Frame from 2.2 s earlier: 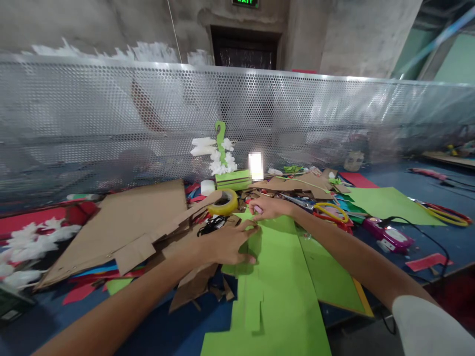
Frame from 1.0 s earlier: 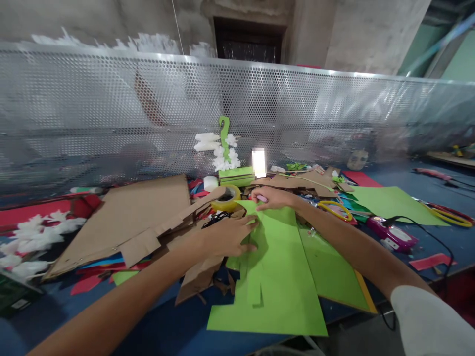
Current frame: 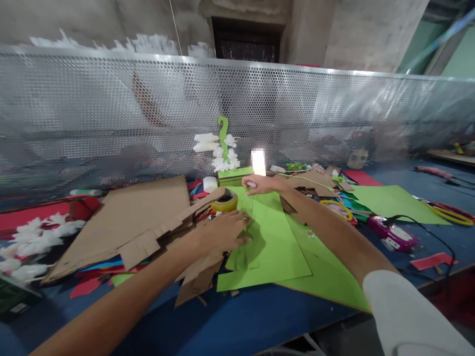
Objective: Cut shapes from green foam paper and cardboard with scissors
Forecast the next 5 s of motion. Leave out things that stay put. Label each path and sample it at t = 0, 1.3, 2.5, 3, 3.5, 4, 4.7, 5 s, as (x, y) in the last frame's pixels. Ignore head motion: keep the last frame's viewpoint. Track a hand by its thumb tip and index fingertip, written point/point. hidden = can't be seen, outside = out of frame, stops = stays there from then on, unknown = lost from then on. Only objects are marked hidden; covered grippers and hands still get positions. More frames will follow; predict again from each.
pink pen: (251, 184) (268, 195) (266, 221) stops
left hand: (250, 240)/(251, 225) (252, 242)/(253, 225) (254, 255)/(251, 229) (254, 254)/(250, 230) (253, 254)/(251, 229) (255, 242)/(252, 230) (251, 239)/(252, 228) (252, 239)/(251, 228)
right hand: (247, 196)/(248, 189) (254, 194)/(250, 195) (260, 233)/(263, 234) stops

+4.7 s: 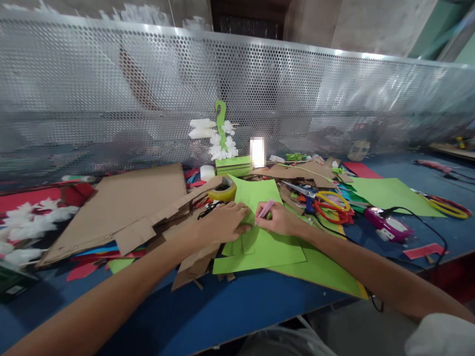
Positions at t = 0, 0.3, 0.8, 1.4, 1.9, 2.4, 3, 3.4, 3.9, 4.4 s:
right hand: (258, 222)/(259, 223) (257, 224)/(259, 224) (258, 224)/(259, 224) (257, 225)/(259, 225) (257, 227)/(259, 228) (257, 229)/(259, 229) (258, 228)/(259, 229) (258, 231)/(259, 232) stops

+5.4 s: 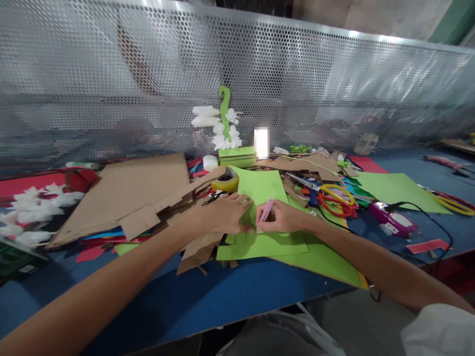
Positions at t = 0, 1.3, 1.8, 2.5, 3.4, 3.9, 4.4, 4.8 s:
pink pen: (265, 213) (261, 225) (265, 221) (264, 222) (262, 223) (268, 215) (267, 217) (282, 202)
right hand: (258, 229)/(261, 229) (255, 243)/(250, 240) (257, 240)/(256, 239) (258, 240)/(255, 238) (254, 242)/(250, 239) (261, 231)/(262, 231) (260, 234)/(260, 234) (273, 207)/(263, 208)

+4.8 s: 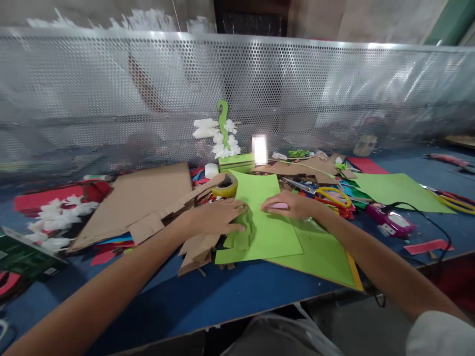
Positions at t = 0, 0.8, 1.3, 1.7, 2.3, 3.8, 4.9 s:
large green foam sheet: (263, 219) (263, 219) (262, 219) (262, 218) (264, 219) (260, 190) (194, 171)
narrow green cutout template: (243, 223) (233, 204) (210, 222) (207, 217) (200, 209) stops
scissors with red and yellow handles: (325, 196) (325, 196) (325, 196) (325, 196) (325, 196) (325, 196) (318, 182)
left hand: (244, 228)/(248, 212) (231, 198)/(233, 191) (212, 194)/(210, 192) (197, 195)/(203, 195) (230, 201)/(232, 200) (249, 209)/(248, 202) (225, 181)/(222, 193)
right hand: (268, 211)/(260, 212) (267, 208)/(258, 208) (285, 195)/(269, 195) (285, 192)/(280, 195) (287, 191)/(280, 193) (282, 170)/(279, 161) (319, 187)/(313, 177)

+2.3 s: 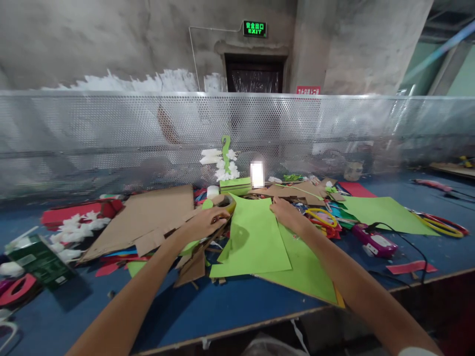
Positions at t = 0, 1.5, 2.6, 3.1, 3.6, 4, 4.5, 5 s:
large green foam sheet: (255, 236) (250, 208) (198, 192) (172, 201) (169, 204) (172, 206) (170, 206) (167, 207)
scissors with red and yellow handles: (317, 216) (317, 216) (307, 203) (265, 215) (255, 223) (252, 220) stops
left hand: (226, 219)/(229, 218) (242, 226)/(242, 220) (223, 201)/(220, 212) (221, 196)/(224, 207) (221, 195)/(227, 207) (224, 195)/(228, 206) stops
right hand: (279, 211)/(274, 214) (271, 191)/(270, 184) (307, 208)/(302, 198) (256, 217)/(251, 220) (244, 226)/(247, 230) (238, 224)/(238, 227) (238, 222)/(244, 228) (239, 223)/(245, 229)

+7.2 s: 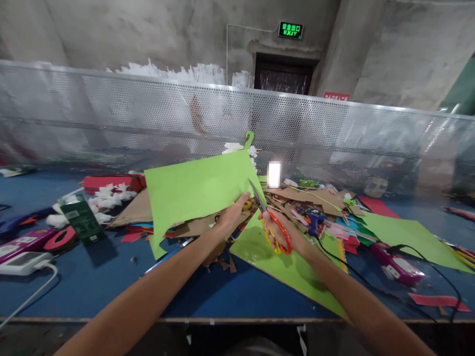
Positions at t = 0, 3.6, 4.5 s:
large green foam sheet: (200, 191) (221, 167) hidden
scissors with red and yellow handles: (269, 219) (285, 221) (284, 221)
left hand: (248, 192)/(245, 199) (250, 204)/(242, 207) unknown
right hand: (256, 216)/(261, 221) (273, 225)/(278, 230) (274, 223)/(277, 229)

